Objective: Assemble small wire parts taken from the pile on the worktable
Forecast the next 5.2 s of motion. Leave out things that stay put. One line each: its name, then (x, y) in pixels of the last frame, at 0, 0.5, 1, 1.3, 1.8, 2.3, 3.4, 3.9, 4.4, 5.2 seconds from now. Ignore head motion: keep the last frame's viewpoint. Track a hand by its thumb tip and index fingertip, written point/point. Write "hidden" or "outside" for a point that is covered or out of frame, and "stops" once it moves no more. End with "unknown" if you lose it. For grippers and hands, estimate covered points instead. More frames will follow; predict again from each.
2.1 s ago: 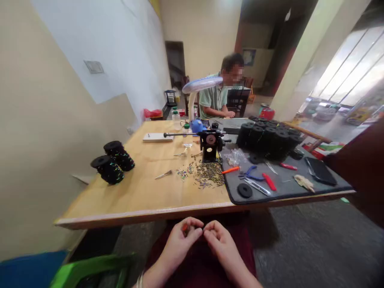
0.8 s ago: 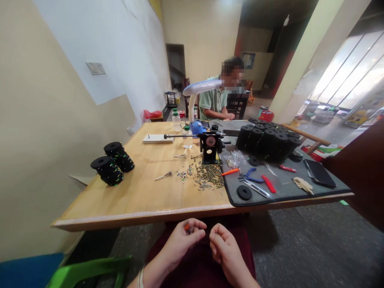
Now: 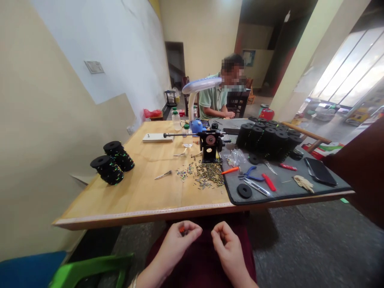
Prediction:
small threader stick with orange bead cluster: (185, 233) (183, 224) (188, 229) (185, 220) (179, 206) (174, 195) stops
small white threader stick with dark grey bead cluster: (164, 174) (164, 174) (164, 174) (164, 174) (164, 174) (167, 171) (200, 236) (196, 233) stops
left hand: (203, 229)/(200, 233) (202, 221)/(199, 227) (203, 224)/(202, 231) (199, 220)/(198, 224) (179, 194)/(180, 183) (167, 173)/(170, 169) (207, 233)/(198, 237) (207, 233)/(203, 234) (204, 228)/(200, 231) (206, 232)/(201, 236)
right hand: (211, 230)/(214, 239) (209, 235)/(207, 241) (200, 227)/(199, 228) (202, 226)/(209, 233) (213, 221)/(213, 228) (212, 224)/(212, 231) (201, 225)/(205, 233) (204, 224)/(207, 233) (202, 232)/(206, 241) (203, 228)/(206, 237)

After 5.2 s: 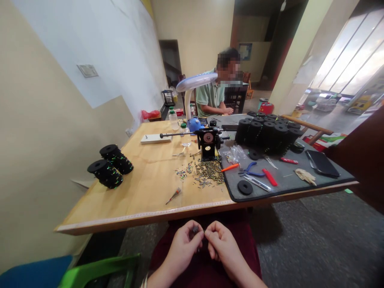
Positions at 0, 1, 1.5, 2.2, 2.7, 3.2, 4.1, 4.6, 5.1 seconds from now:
small white threader stick with dark grey bead cluster: (196, 233) (192, 233) (189, 228) (189, 235) (185, 231) (185, 231) (184, 225) (162, 184) (161, 188)
left hand: (207, 231)/(203, 235) (205, 232)/(205, 236) (199, 222)/(200, 223) (207, 228)/(206, 230) (201, 220)/(201, 225) (203, 222)/(200, 228) (201, 221)/(199, 227) (166, 184)/(166, 183) (188, 193)/(187, 192)
right hand: (204, 227)/(207, 236) (205, 227)/(208, 233) (207, 241)/(209, 241) (208, 229)/(212, 237) (206, 232)/(210, 240) (204, 233)/(208, 242) (195, 226)/(202, 232) (208, 220)/(211, 224) (212, 217)/(216, 225)

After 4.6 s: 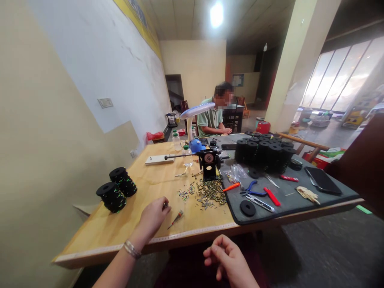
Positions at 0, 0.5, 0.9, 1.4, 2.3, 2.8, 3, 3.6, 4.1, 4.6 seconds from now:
left hand: (169, 206)/(169, 205) (190, 214)/(189, 214) (198, 210)/(201, 211) (203, 214)/(207, 219) (207, 250)/(203, 249) (207, 250)/(203, 249) (207, 251)/(203, 249) (206, 251)/(203, 247) (203, 257)/(206, 247) (207, 247)/(204, 254)
right hand: (211, 244)/(214, 250) (214, 241)/(220, 251) (217, 241)/(222, 253) (216, 246)/(219, 255) (207, 267)/(209, 271) (206, 267)/(209, 271) (207, 268)/(209, 270) (206, 259)/(210, 267) (207, 255)/(211, 264) (210, 261)/(210, 268)

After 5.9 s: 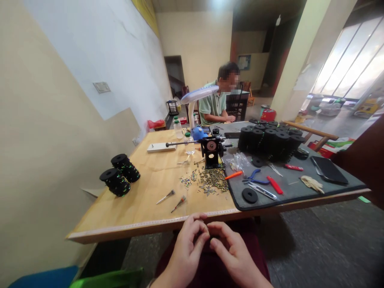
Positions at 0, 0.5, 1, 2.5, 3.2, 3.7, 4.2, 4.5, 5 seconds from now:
small white threader stick with dark grey bead cluster: (167, 196) (167, 196) (170, 193) (204, 240) (202, 246) stops
left hand: (208, 232)/(209, 239) (206, 234)/(206, 241) (169, 194)/(170, 193) (208, 244)/(202, 249) (210, 242)/(205, 244) (206, 238)/(203, 242) (208, 239)/(204, 243) (208, 241)/(205, 245) (212, 243)/(207, 248)
right hand: (211, 240)/(207, 229) (203, 243)/(209, 250) (216, 228)/(218, 236) (205, 237)/(208, 244) (207, 234)/(211, 243) (205, 242)/(210, 252) (205, 240)/(210, 251) (206, 237)/(210, 248) (211, 233)/(213, 242)

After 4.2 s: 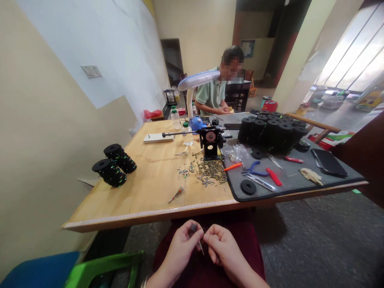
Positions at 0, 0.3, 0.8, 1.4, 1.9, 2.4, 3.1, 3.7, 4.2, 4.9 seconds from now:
small white threader stick with dark grey bead cluster: (197, 235) (196, 236) (198, 235) (196, 235) (197, 236) (191, 229) (186, 231) (188, 231) (191, 235) (189, 223)
left hand: (206, 229)/(202, 233) (206, 231)/(203, 235) (210, 234)/(205, 238) (211, 241)/(204, 234) (205, 239)/(205, 239) (204, 229)/(203, 228) (197, 235)/(199, 231) (205, 226)/(203, 232) (207, 230)/(207, 224) (205, 223)/(202, 230)
right hand: (203, 231)/(207, 241) (204, 227)/(208, 238) (209, 224)/(211, 232) (211, 222)/(213, 231) (211, 223)/(213, 232) (204, 234)/(208, 239) (211, 232)/(214, 236) (210, 236)/(212, 239) (212, 233)/(214, 238) (216, 215)/(211, 215)

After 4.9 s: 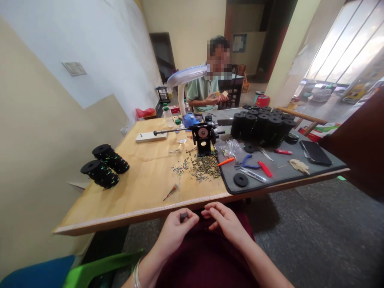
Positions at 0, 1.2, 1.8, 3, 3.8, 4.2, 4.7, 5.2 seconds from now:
small threader stick with orange bead cluster: (172, 191) (172, 191) (175, 188) (196, 221) (193, 219) (192, 218) (194, 219) (196, 221)
small white threader stick with dark grey bead cluster: (183, 217) hidden (156, 185) stops
left hand: (199, 216)/(197, 223) (158, 185)/(159, 180) (173, 189)/(175, 184) (204, 222)/(198, 226) (203, 219)/(200, 221) (202, 219)/(198, 220) (203, 220)/(200, 223) (206, 222)/(203, 225)
right hand: (209, 208)/(206, 208) (201, 210)/(206, 217) (207, 211)/(211, 219) (200, 216)/(203, 224) (203, 214)/(206, 223) (202, 217)/(206, 227) (202, 214)/(205, 223) (203, 214)/(205, 222)

